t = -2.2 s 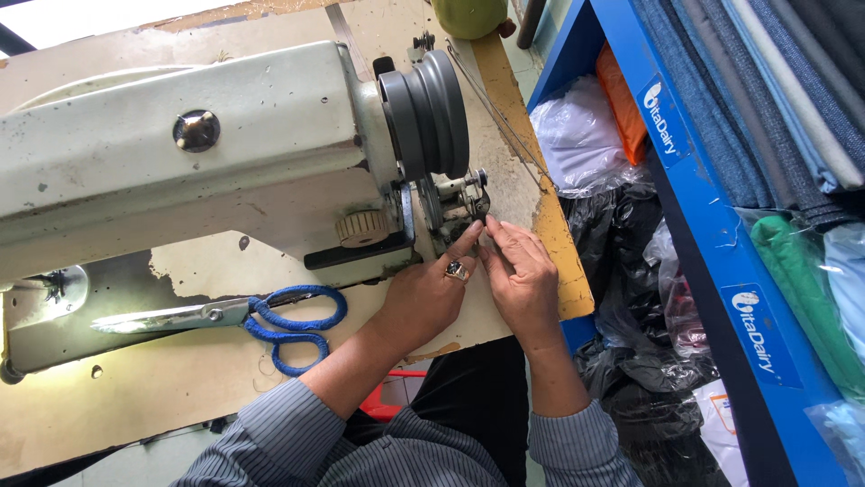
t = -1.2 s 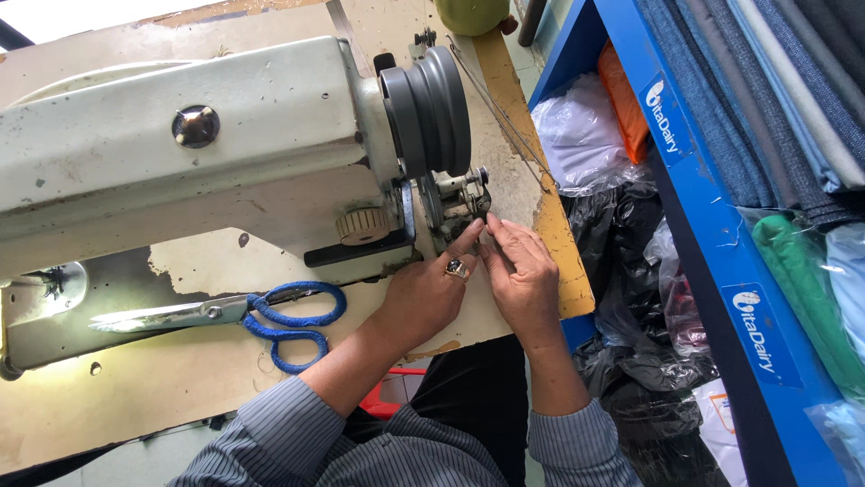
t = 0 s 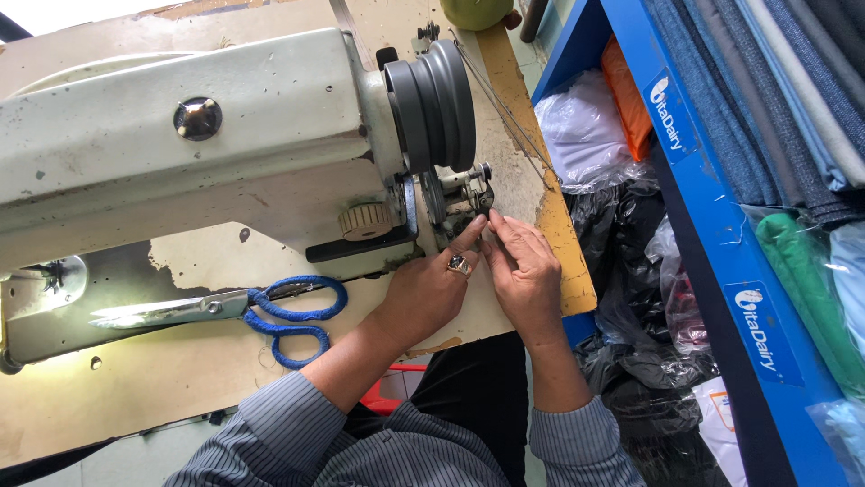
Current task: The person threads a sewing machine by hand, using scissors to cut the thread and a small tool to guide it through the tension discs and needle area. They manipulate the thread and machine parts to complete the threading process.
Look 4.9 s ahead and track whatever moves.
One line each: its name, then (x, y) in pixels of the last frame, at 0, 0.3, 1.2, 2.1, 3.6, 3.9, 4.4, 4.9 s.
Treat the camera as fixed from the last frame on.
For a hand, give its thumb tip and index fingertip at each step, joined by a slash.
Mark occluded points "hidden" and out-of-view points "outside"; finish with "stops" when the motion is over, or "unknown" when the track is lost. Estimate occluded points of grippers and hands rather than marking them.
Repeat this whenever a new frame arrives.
right hand: (484, 247)/(491, 217) (483, 247)/(490, 218) (484, 246)/(489, 217) (507, 242)/(489, 218) (503, 241)/(488, 217) stops

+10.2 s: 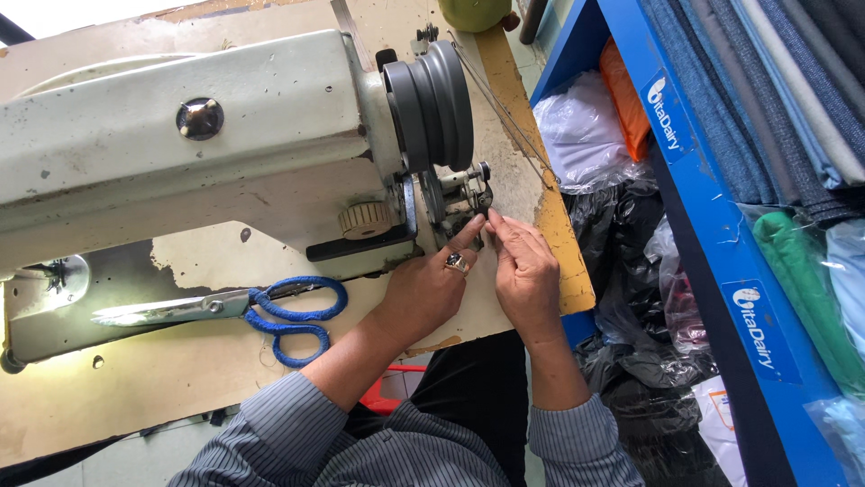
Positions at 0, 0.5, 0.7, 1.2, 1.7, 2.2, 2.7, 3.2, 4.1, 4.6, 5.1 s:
blue-handled scissors: (234, 304) (234, 304) (234, 304) (234, 304) (234, 304) (239, 314) (568, 331) (585, 221) (523, 188) (521, 198) (521, 198)
small metal bobbin with dark thread: (485, 170) (485, 170) (485, 170) (485, 170) (485, 170) (485, 170) (485, 170) hidden hidden (501, 259) (491, 261)
left hand: (462, 272)/(470, 270) (462, 275)/(471, 270) (462, 274)/(471, 270) (462, 272)/(467, 275) (299, 328)/(320, 315) (182, 341)/(194, 324) (517, 336)/(507, 330) (486, 205)/(490, 210) (503, 204)/(504, 209) (508, 275)/(509, 213) (486, 291)/(494, 242)
right hand: (500, 241)/(488, 218) (500, 241)/(489, 218) (499, 241)/(489, 218) (508, 240)/(505, 210) (513, 243)/(513, 216) (381, 340)/(366, 314) (544, 400)/(563, 332) (590, 229)/(602, 271) (528, 258)/(552, 214) (553, 264)/(549, 249) (490, 282)/(498, 265)

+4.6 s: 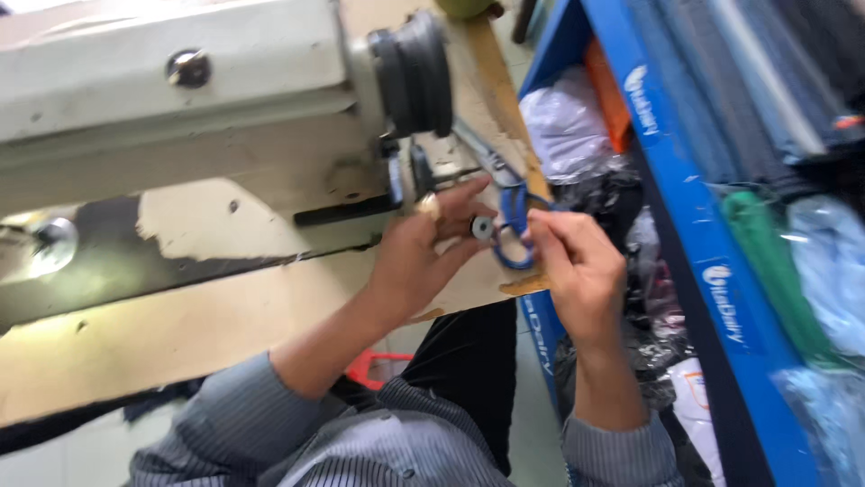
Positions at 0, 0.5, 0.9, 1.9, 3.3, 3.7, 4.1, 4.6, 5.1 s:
small metal bobbin with dark thread: (482, 229) (468, 231) (474, 233) (481, 239) (437, 250) (433, 256) (403, 260) (235, 316) (130, 332)
left hand: (488, 241)/(489, 180) (467, 255)/(475, 207) (472, 251)/(473, 232) (475, 241)/(473, 224) (443, 256)/(448, 239) (446, 272)/(447, 236) (417, 273)/(417, 246) (278, 309)/(258, 278) (105, 440)/(80, 416)
right hand: (531, 233)/(528, 219) (471, 251)/(480, 235) (487, 247)/(484, 228) (502, 250)/(489, 228) (454, 271)/(468, 248) (488, 240)/(481, 258) (437, 280)/(444, 249) (327, 309)/(340, 320) (178, 361)/(178, 371)

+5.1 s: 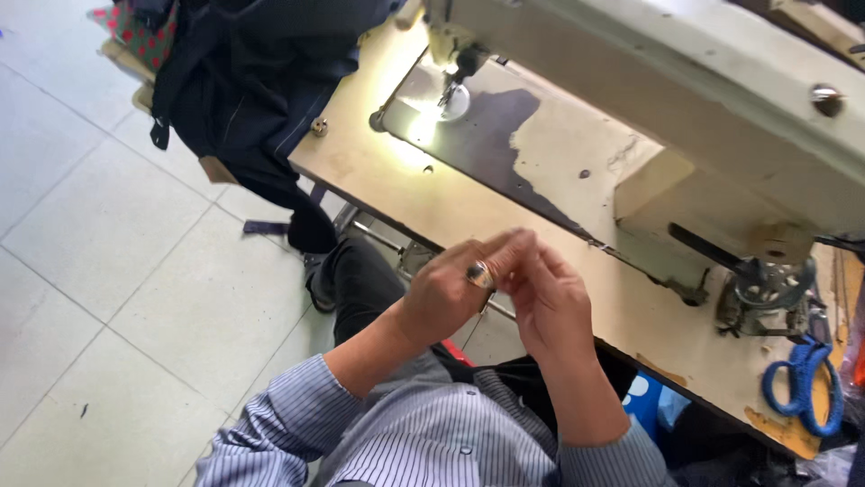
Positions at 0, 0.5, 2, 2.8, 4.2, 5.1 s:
small metal bobbin with dark thread: (549, 223) (468, 192) (443, 156) (410, 148) (404, 121) (398, 128)
metal bobbin case: (319, 127) (319, 127) (342, 140) (420, 174) (413, 149) (407, 154)
left hand: (503, 267)/(527, 243) (302, 209)/(301, 194) (321, 153)/(326, 148) (394, 148)/(415, 146) (399, 127)/(410, 119) (396, 133)/(401, 127)
right hand: (531, 251)/(515, 256) (475, 194)/(466, 202) (440, 165)/(444, 155) (405, 159)/(415, 141) (405, 119)/(405, 116) (410, 153)/(401, 142)

